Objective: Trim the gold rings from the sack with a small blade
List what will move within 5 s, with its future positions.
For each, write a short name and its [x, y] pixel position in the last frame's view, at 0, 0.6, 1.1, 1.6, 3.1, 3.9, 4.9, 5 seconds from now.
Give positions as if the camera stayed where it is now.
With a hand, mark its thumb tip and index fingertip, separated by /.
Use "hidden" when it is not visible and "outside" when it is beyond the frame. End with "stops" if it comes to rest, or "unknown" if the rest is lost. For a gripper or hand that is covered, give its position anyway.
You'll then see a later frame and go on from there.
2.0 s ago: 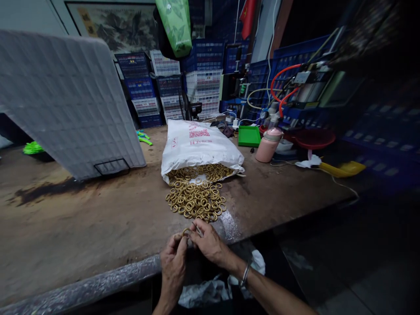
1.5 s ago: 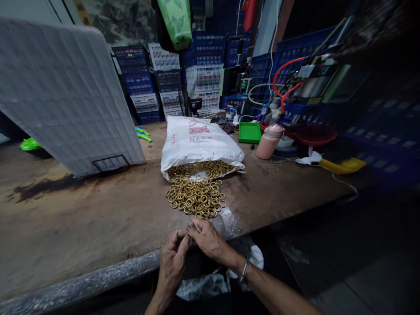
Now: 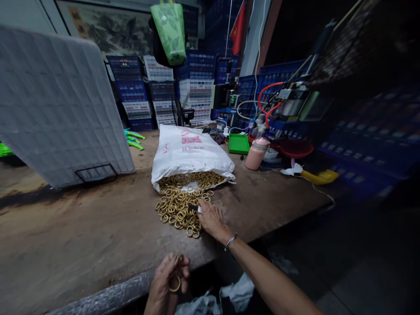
small blade with white handle: [198, 209] [197, 222] [188, 234] [189, 233] [197, 190] [184, 229] [183, 239] [187, 238]
gold ring: hidden [189, 230] [180, 241] [178, 243] hidden hidden hidden hidden
left hand: [178, 255]/[182, 260] [181, 237]/[181, 233] [181, 245]/[182, 247] [175, 242]/[177, 251] [165, 243]/[170, 249] [175, 247]/[176, 238] [171, 252]/[175, 262] [170, 251]/[174, 260]
right hand: [201, 212]/[199, 207] [188, 221]/[190, 226] [179, 234]/[185, 241] [187, 236]/[185, 240] [199, 193]/[198, 192] [177, 243]/[178, 242] [175, 241]/[177, 251] [179, 238]/[180, 248]

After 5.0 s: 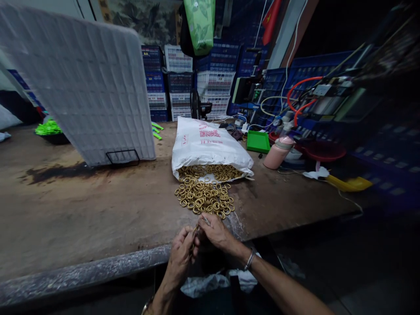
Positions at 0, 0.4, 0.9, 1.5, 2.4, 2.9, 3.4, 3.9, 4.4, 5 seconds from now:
small blade with white handle: [207, 221] [200, 230] [203, 212] [197, 206] [207, 208] [208, 211] [201, 221] [206, 201] [205, 210] [202, 214]
gold ring: hidden hidden hidden hidden hidden hidden hidden hidden [207, 219] [193, 221]
handful of gold rings: hidden hidden [189, 257] [183, 243] hidden hidden hidden [189, 242] [187, 237] hidden
left hand: [194, 229]/[196, 238] [195, 227]/[195, 233] [193, 234]/[194, 244] [183, 227]/[186, 230] [200, 214]/[200, 219] [197, 220]/[195, 225] [200, 222]/[197, 229] [192, 222]/[193, 227] [192, 216]/[190, 220] [192, 220]/[191, 224]
right hand: [200, 221]/[200, 229] [209, 238]/[199, 233] [212, 216]/[206, 212] [205, 208]/[200, 202] [199, 209]/[203, 215] [202, 210]/[204, 218] [209, 225]/[202, 223] [209, 203]/[207, 200] [210, 213]/[202, 208] [194, 214]/[197, 221]

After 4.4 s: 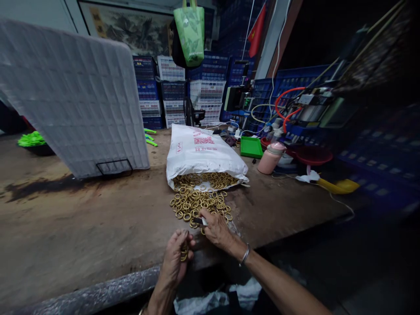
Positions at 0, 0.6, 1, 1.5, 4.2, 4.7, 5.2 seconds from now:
small blade with white handle: [201, 221] [198, 226] [198, 228] [193, 236] hidden hidden [230, 238]
gold ring: [204, 231] [189, 235] [190, 237] [188, 236] hidden hidden hidden
right hand: [207, 225]/[199, 220] [190, 227]/[194, 235] [190, 228]/[192, 236] [199, 242]/[191, 239] unknown

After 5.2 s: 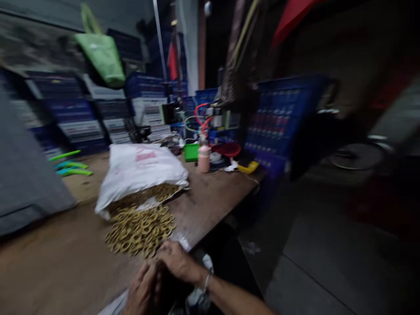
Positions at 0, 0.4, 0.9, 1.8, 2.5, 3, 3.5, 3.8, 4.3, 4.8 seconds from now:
small blade with white handle: [165, 250] [162, 255] [158, 270] [170, 233] [168, 227] [158, 237] [152, 236] [151, 241] [151, 241] [145, 256]
gold ring: hidden hidden hidden hidden hidden [145, 244] [142, 247] [141, 249] [140, 254] [135, 258]
handful of gold rings: hidden hidden hidden [144, 311] [141, 289] hidden hidden hidden hidden hidden
left hand: [154, 268]/[157, 270] [150, 271]/[153, 279] [149, 269]/[150, 281] [148, 273]/[156, 282] [145, 263]/[148, 273] [146, 243]/[149, 248] [141, 247]/[144, 252] [141, 249]/[145, 256] [136, 256]/[139, 261] [135, 256]/[138, 263]
right hand: [156, 255]/[152, 260] [154, 258]/[154, 267] [161, 275]/[152, 275] [172, 236]/[170, 230] [169, 229]/[165, 227] [152, 241]/[149, 240] [145, 238]/[148, 247] [142, 244]/[146, 250] [144, 244]/[145, 252] [155, 258]/[146, 257]

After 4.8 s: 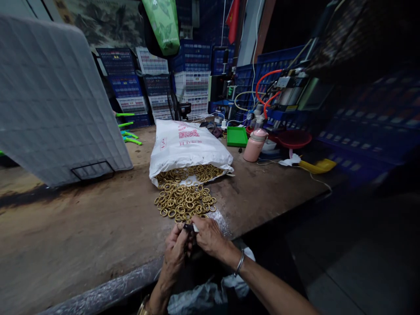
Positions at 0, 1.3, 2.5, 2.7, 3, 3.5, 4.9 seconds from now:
small blade with white handle: [192, 227] [195, 224] [193, 223] [193, 224] [191, 236] [199, 224] [213, 205]
handful of gold rings: hidden [179, 249] [179, 253] [179, 255] [178, 252] [192, 270] hidden
left hand: [188, 227]/[188, 232] [180, 228]/[180, 235] [186, 234]/[182, 237] [186, 235]/[184, 237] [184, 231]/[183, 235] [198, 254]/[196, 257] [204, 266]/[206, 268]
right hand: [202, 232]/[192, 228] [190, 224]/[188, 227] [184, 226]/[188, 233] [186, 223]/[191, 232] [199, 239]/[190, 237] [208, 228]/[199, 223] [210, 206]/[208, 206]

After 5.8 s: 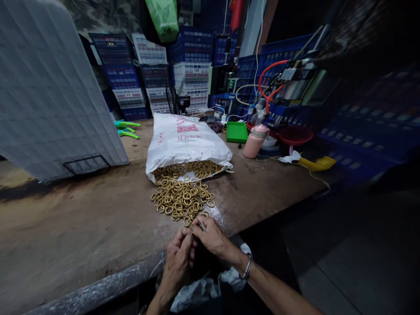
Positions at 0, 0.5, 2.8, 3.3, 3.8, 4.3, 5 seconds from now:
small blade with white handle: [201, 225] [199, 231] hidden hidden [217, 221] [204, 228] [202, 220]
left hand: [192, 233]/[194, 241] [186, 233]/[187, 236] unknown

